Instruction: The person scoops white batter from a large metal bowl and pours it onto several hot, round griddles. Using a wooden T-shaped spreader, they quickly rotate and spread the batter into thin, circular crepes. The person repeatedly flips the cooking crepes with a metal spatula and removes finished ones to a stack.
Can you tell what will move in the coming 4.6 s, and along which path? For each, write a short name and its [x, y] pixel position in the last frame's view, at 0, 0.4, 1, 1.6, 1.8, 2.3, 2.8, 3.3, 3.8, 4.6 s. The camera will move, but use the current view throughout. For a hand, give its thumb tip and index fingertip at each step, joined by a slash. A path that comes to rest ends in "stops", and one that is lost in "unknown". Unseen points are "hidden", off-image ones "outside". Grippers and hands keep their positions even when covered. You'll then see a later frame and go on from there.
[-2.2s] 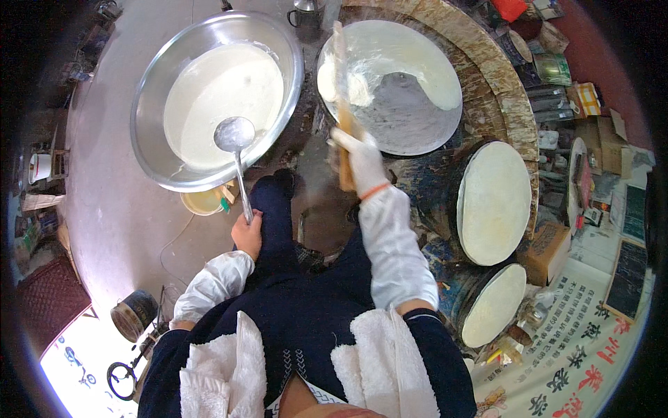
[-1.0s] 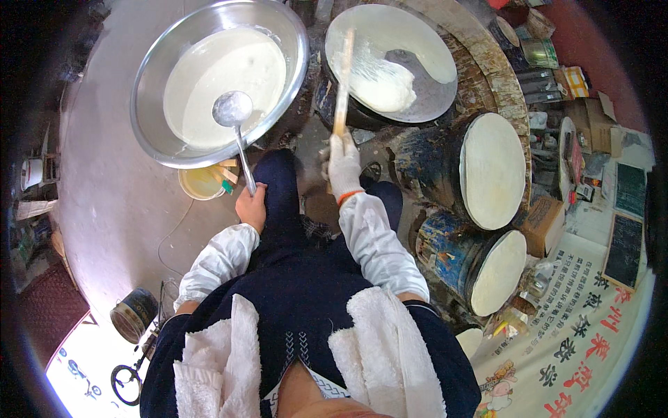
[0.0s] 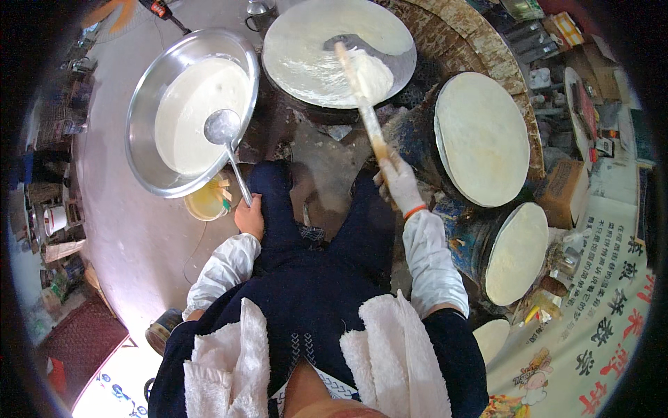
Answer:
metal ladle: [230, 153] [229, 152] [228, 154] [233, 149] [250, 140] [270, 75] [291, 53] [248, 69] [240, 87] [336, 145]
wooden spreader stick: [365, 110] [389, 74] [348, 65] [357, 75] [392, 98] [387, 76] [394, 86] [380, 63] [304, 118] [437, 103]
left hand: [258, 195]/[257, 196] [255, 195]/[254, 196] [254, 195]/[253, 196] [255, 193]/[256, 196] [255, 190]/[263, 193] [263, 99]/[276, 95] [292, 69]/[299, 73] [243, 87]/[265, 80] [219, 114]/[240, 105] [305, 171]/[329, 166]
right hand: [382, 160]/[381, 145] [389, 115]/[399, 97] [353, 93]/[359, 91] [360, 106]/[366, 94] [382, 135]/[394, 119] [388, 92]/[389, 77] [393, 117]/[399, 103] [363, 101]/[372, 84] [328, 162]/[336, 149] [439, 157]/[458, 152]

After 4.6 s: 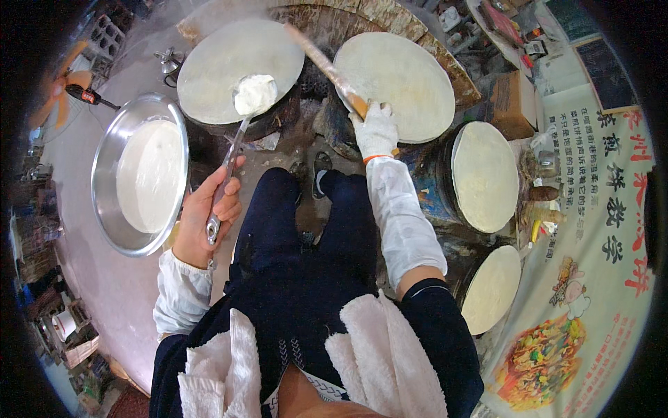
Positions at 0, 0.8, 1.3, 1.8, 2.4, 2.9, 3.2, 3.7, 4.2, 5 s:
metal ladle: [239, 138] [325, 135] [459, 256] [470, 316] [465, 322] [416, 267] [267, 210] [149, 240] [145, 200] [166, 223]
wooden spreader stick: [332, 73] [551, 203] outside [240, 379] [328, 375] [472, 330] [395, 222] [232, 187] [194, 177] [171, 181]
thin round crepe: [398, 84] [527, 134] [419, 396] [261, 410] [273, 409] hidden hidden hidden hidden hidden
left hand: [221, 168]/[243, 159] [308, 156]/[325, 159] [443, 251]/[444, 255] [468, 305]/[462, 308] [459, 315]/[453, 316] [390, 272]/[398, 277] [261, 234]/[277, 228] [158, 254]/[164, 248] [145, 214]/[150, 215] [165, 228]/[168, 233]
right hand: [356, 117]/[372, 106] [539, 187]/[538, 192] outside [236, 392]/[238, 389] [247, 403]/[247, 396] [437, 336]/[449, 330] [385, 271]/[398, 244] [263, 218]/[256, 192] [214, 194]/[211, 180] [168, 185]/[172, 186]

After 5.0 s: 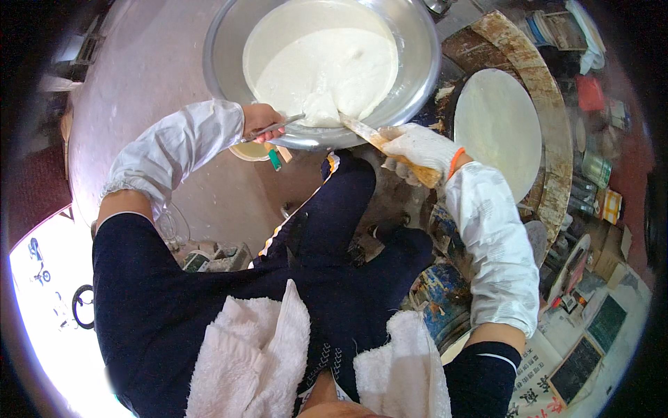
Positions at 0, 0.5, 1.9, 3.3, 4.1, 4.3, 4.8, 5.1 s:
metal ladle: [291, 119] [316, 120] [469, 204] [542, 275] [500, 278] [515, 301] [515, 264] [511, 258]
wooden spreader stick: [384, 144] [345, 182] [507, 233] [494, 303] [493, 304] [502, 291] [515, 278] [511, 282]
left hand: [284, 122]/[281, 131] [315, 145]/[322, 147] [429, 212]/[445, 217] [526, 265]/[534, 259] [488, 277]/[480, 281] [499, 299]/[490, 301] [501, 267]/[492, 272] [496, 263]/[486, 267]
right hand: [384, 149]/[373, 140] [338, 184]/[333, 179] [468, 275]/[491, 264] [484, 302]/[487, 300] [471, 307]/[477, 309] [492, 292]/[496, 289] [504, 280]/[506, 279] [499, 288]/[502, 286]

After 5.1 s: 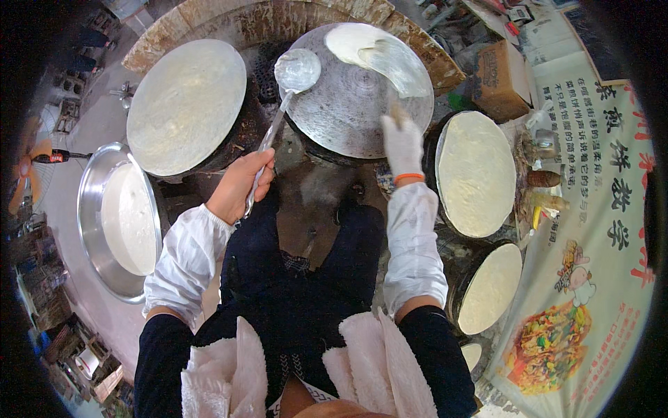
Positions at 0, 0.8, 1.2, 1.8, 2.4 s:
metal ladle: [278, 118] [231, 110] [200, 122] [191, 123] [171, 147]
wooden spreader stick: [390, 94] [419, 76] [345, 93] [337, 101] [335, 120]
left hand: [270, 148]/[270, 166] [244, 167]/[237, 179] [213, 170]/[210, 183] [202, 168]/[199, 187] [175, 184]/[185, 195]
right hand: [387, 118]/[395, 110] [414, 98]/[418, 90] [378, 131]/[378, 115] [381, 138]/[375, 122] [339, 160]/[341, 145]

